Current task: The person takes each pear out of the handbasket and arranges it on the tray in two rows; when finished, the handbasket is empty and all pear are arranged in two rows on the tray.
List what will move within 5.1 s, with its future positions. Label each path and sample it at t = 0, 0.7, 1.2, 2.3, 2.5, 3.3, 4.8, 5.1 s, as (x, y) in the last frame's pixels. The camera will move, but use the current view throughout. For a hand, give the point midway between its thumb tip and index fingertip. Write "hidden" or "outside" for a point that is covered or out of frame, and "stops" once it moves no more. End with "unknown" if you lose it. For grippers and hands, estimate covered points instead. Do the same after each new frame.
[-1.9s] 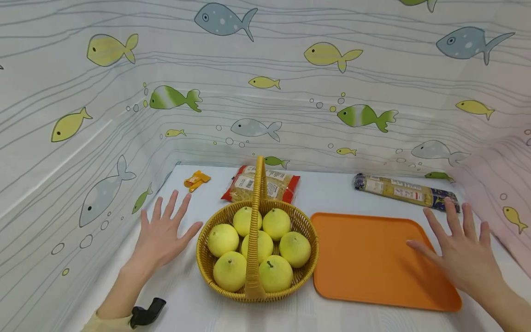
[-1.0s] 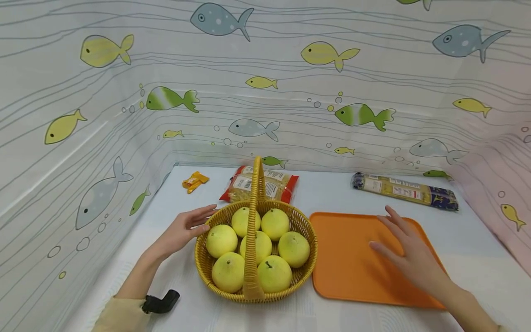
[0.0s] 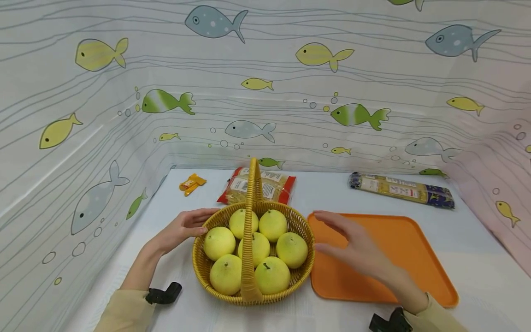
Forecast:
yellow-green pear: (292, 250) (292, 250) (292, 250) (291, 249) (291, 249) (292, 246) (296, 235) (299, 232)
right hand: (311, 230) (286, 237) (282, 246) (281, 249) (281, 249) (281, 246) (289, 233) (292, 230)

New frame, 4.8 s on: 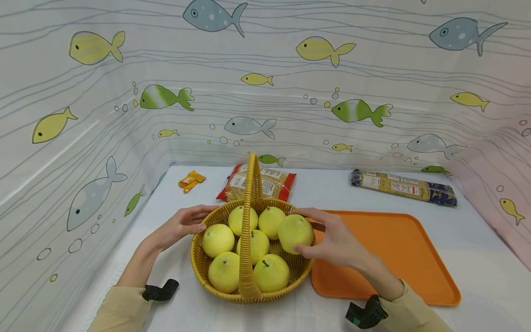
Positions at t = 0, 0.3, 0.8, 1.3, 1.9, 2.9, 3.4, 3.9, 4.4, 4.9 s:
yellow-green pear: (295, 233) (299, 230) (305, 222) (314, 215) (324, 205) (325, 212) stops
right hand: (288, 231) (291, 228) (299, 220) (308, 212) (318, 202) (319, 209) stops

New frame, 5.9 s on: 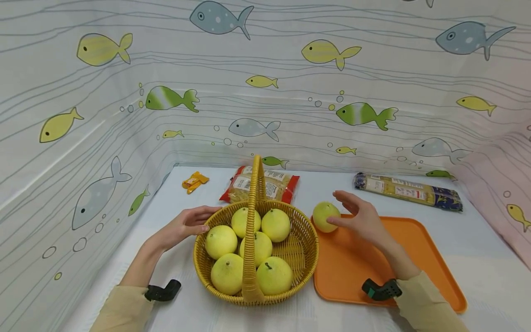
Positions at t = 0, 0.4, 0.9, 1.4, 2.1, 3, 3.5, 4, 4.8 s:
right hand: (328, 206) (328, 202) (319, 206) (303, 218) (284, 237) (265, 264) (265, 271) stops

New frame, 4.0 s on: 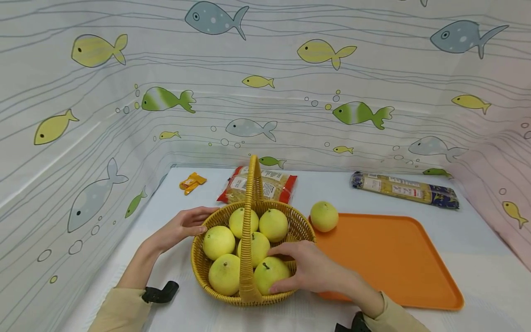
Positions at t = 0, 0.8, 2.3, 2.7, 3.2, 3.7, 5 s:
yellow-green pear with dark stem: (271, 276) (273, 274) (275, 272) (275, 269) (279, 263) (287, 255) (326, 219)
right hand: (262, 275) (263, 274) (265, 270) (266, 268) (271, 261) (279, 251) (321, 213)

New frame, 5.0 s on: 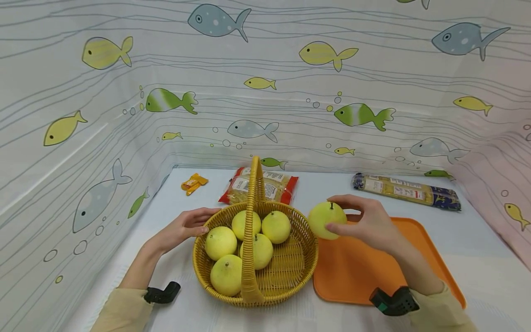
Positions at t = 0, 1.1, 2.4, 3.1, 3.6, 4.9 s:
yellow-green pear with dark stem: (327, 220) (349, 209) (355, 214) (355, 219) stops
right hand: (323, 214) (346, 202) (353, 205) (352, 211) stops

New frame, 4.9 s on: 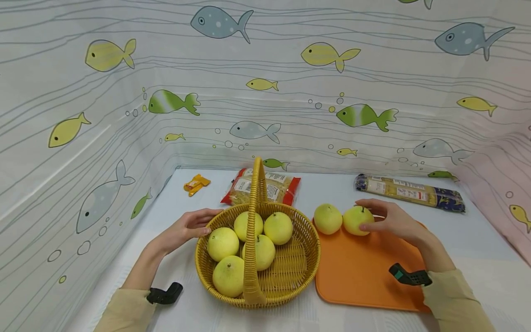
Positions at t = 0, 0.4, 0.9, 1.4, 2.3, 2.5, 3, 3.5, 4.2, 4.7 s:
right hand: (355, 215) (359, 208) (363, 197) (348, 201) (291, 217) (281, 216) (271, 217) (271, 221) (271, 227) (270, 228)

